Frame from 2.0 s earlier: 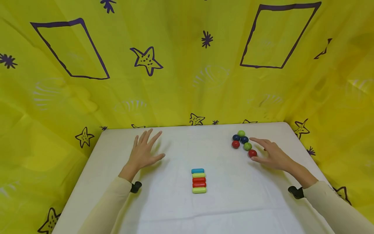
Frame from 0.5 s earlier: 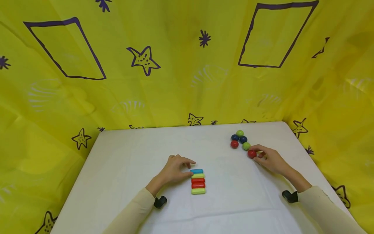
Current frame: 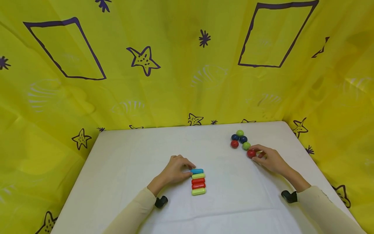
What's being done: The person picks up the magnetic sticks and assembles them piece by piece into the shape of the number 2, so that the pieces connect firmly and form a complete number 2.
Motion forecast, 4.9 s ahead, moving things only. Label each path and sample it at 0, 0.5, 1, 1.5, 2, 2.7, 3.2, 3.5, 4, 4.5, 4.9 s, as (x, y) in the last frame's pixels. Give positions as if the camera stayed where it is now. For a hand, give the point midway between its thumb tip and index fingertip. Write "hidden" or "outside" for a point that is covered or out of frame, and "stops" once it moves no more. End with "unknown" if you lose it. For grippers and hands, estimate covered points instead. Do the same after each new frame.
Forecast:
blue magnetic stick: (197, 172) (198, 171) (199, 169) (203, 166) (214, 163) (221, 163) (221, 163) (221, 163) (224, 164) (230, 164) (230, 163)
red magnetic ball: (251, 153) (249, 154) (244, 156) (237, 159) (233, 160) (232, 161) (232, 161) (232, 162) (235, 162) (240, 162) (241, 162)
left hand: (196, 171) (197, 172) (198, 171) (203, 168) (214, 165) (221, 164) (221, 164) (221, 164) (225, 154) (232, 145) (240, 143)
right hand: (254, 155) (252, 155) (246, 157) (240, 160) (236, 161) (234, 163) (234, 163) (235, 163) (238, 163) (243, 164) (243, 163)

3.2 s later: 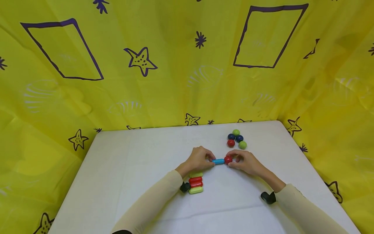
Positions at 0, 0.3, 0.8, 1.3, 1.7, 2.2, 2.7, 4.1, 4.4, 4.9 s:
blue magnetic stick: (218, 162) (218, 162) (221, 163) (226, 163) (226, 162) (227, 163) (227, 163) (226, 159) stops
red magnetic ball: (228, 160) (228, 160) (231, 160) (237, 160) (237, 160) (237, 160) (237, 161) (236, 159) stops
red magnetic ball: (231, 143) (231, 143) (231, 143) (231, 143) (231, 143) (231, 143) (231, 144) (214, 153) (212, 157) (215, 160)
left hand: (218, 163) (218, 162) (222, 153) (229, 144) (237, 142) (238, 144) (237, 145) (218, 154) (215, 158) (219, 160)
right hand: (231, 161) (231, 161) (234, 162) (239, 162) (240, 162) (240, 162) (240, 162) (239, 160) stops

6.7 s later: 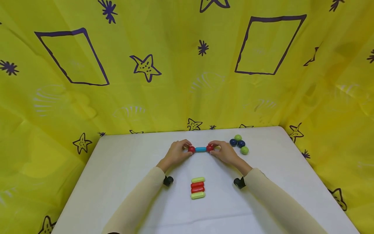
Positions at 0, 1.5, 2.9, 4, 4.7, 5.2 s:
blue magnetic stick: (200, 150) (198, 142) (198, 142) (201, 143) stops
red magnetic ball: (210, 148) (207, 140) (207, 140) (209, 143) stops
red magnetic ball: (192, 150) (189, 142) (189, 142) (192, 144) stops
left hand: (195, 150) (193, 142) (193, 143) (195, 144) stops
right hand: (212, 148) (209, 140) (209, 140) (201, 172) (200, 180) (202, 180)

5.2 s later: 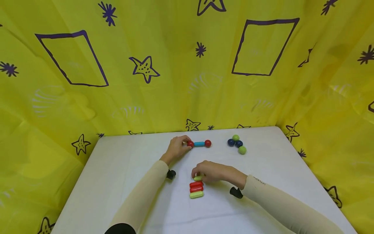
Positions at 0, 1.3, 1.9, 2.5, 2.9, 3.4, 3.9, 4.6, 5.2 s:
yellow-green magnetic stick: (199, 178) (215, 159) (212, 152) stops
right hand: (200, 180) (217, 157) (215, 151) (214, 151) (214, 151) (216, 151) (229, 149) (245, 148) (245, 150)

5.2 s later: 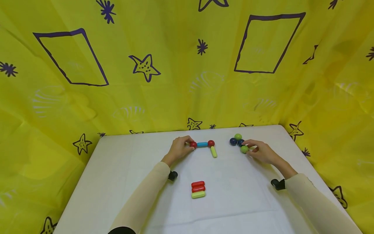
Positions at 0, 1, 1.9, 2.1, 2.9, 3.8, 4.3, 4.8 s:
green magnetic ball: (244, 150) (243, 151) (225, 158) (221, 159) stops
left hand: (197, 146) (197, 146) (197, 146) (197, 146) (205, 143) (218, 154) stops
right hand: (248, 149) (247, 152) (228, 159) (224, 160) stops

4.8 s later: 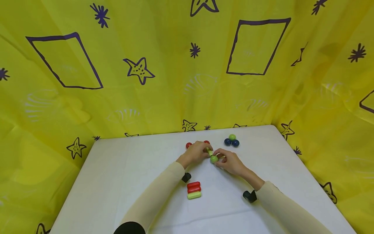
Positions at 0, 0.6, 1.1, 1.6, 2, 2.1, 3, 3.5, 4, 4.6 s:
red magnetic stick: (193, 185) (193, 185) (193, 185) (193, 185) (193, 185) (193, 185) (193, 181) (195, 176) (200, 160) (203, 158)
left hand: (214, 153) (214, 153) (206, 156) (198, 172) (198, 180) (198, 182) (197, 182) (199, 176) (205, 161) (209, 160)

